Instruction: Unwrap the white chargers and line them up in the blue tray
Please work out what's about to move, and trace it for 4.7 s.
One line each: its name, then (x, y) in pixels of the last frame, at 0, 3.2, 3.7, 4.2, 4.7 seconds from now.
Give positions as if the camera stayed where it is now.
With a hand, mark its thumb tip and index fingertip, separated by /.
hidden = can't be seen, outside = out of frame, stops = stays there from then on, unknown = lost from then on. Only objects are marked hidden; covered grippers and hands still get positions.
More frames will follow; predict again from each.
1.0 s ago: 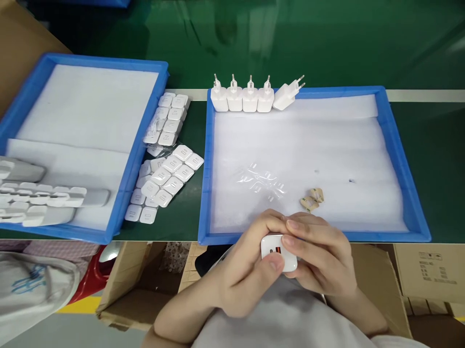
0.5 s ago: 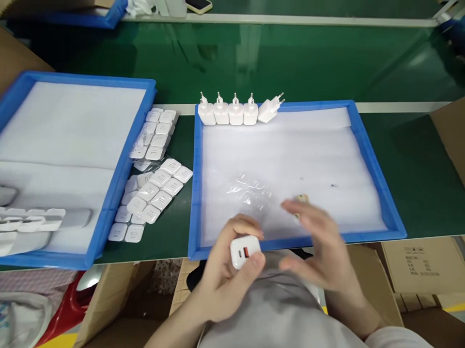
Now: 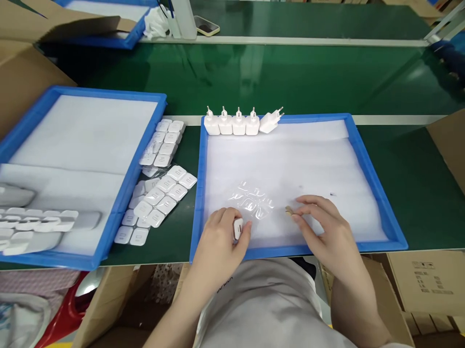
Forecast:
white USB charger: (238, 228) (278, 125) stops
white USB charger: hidden hidden (234, 222) (237, 215) (261, 241)
right hand: (296, 215)/(292, 219) (280, 125)/(283, 112) (261, 247)/(254, 219) (271, 235)/(263, 217) (264, 255)/(263, 223)

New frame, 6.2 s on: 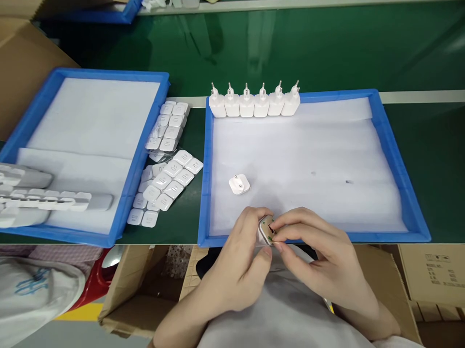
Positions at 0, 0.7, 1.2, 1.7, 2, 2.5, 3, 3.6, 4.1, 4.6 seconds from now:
white USB charger: (265, 231) (264, 233) (266, 235) (265, 236) (262, 232) (244, 229) stops
white USB charger: (239, 184) (239, 184) (239, 184) (239, 184) (239, 184) (239, 184) (258, 212) (266, 217) (266, 219) (265, 221)
brown backing paper: (267, 230) (267, 232) (271, 234) (271, 234) (320, 211) (310, 205) stops
brown backing paper: hidden hidden hidden hidden hidden hidden hidden (275, 214) (268, 217) (267, 220)
left hand: (263, 243)/(276, 221) (266, 246)/(278, 225) (268, 245)/(280, 225) (267, 248)/(279, 226) (260, 245)/(271, 221) (249, 198)/(230, 183) (264, 221)/(264, 201) (264, 227)/(273, 205) (265, 235)/(277, 205) (266, 232)/(279, 212)
right hand: (281, 244)/(274, 248) (276, 248)/(272, 255) (278, 245)/(277, 253) (277, 245)/(280, 254) (317, 209)/(320, 225) (318, 209)/(316, 207) (284, 218)/(281, 210) (289, 226)/(284, 232) (282, 237)/(274, 240) (282, 236)/(273, 243)

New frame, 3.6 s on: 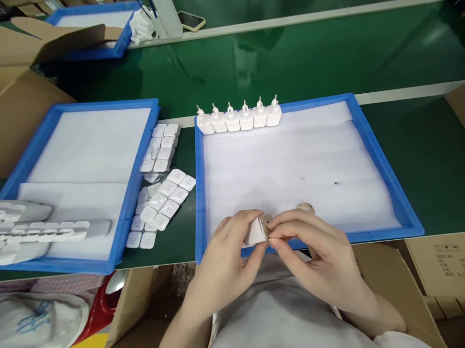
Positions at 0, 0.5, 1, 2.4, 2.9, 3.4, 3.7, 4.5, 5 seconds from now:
white USB charger: (257, 230) (256, 232) (255, 235) (236, 215) (241, 221) stops
sheet of white faceplates: (169, 198) (169, 198) (169, 198) (169, 198) (173, 195) (161, 203) (234, 233) (293, 240) (275, 180)
white faceplate with port holes: hidden hidden hidden hidden hidden hidden hidden (307, 216) (439, 191)
brown backing paper: (265, 226) (258, 230) (257, 233) (307, 211) stops
left hand: (258, 239)/(263, 217) (258, 248)/(267, 217) (257, 245)/(268, 224) (235, 227)/(240, 205) (170, 207)/(156, 192) (139, 200)/(146, 202) (205, 216)/(209, 217) (285, 234)/(318, 219) (271, 185)/(261, 163)
right hand: (279, 237)/(273, 244) (273, 249)/(263, 254) (273, 248)/(262, 256) (317, 216)/(313, 216) unknown

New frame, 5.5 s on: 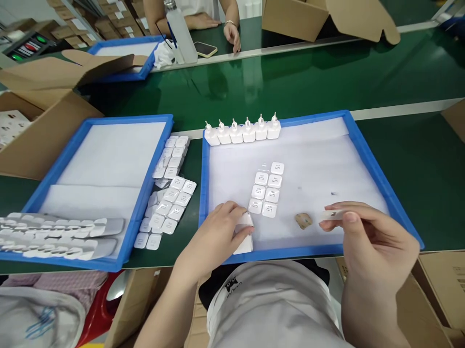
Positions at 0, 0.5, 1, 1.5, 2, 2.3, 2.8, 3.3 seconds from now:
white USB charger: (245, 221) (234, 221) (251, 250) (254, 257) stops
white faceplate with port holes: (339, 215) (309, 226) (282, 247) (261, 258) stops
left hand: (251, 226)/(251, 217) (245, 232)/(242, 205) (246, 266)/(270, 232) (225, 262)/(276, 248) (228, 264)/(277, 250) (231, 265)/(276, 252) (231, 266)/(276, 252) (229, 270)/(275, 252)
right hand: (343, 210)/(335, 218) (310, 229)/(308, 222) (290, 259)/(285, 251) (275, 268)/(260, 265) (274, 267)/(264, 267) (276, 265)/(264, 266) stops

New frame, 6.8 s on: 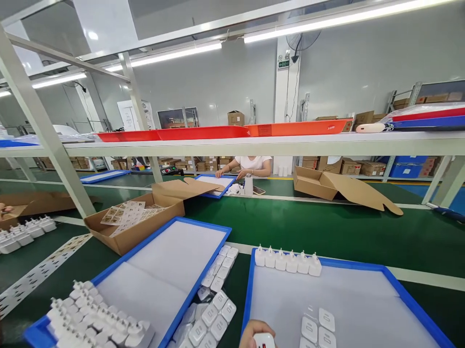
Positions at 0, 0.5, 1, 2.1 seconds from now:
white USB charger: hidden hidden (290, 340) outside
white faceplate with port holes: hidden hidden (290, 337) outside

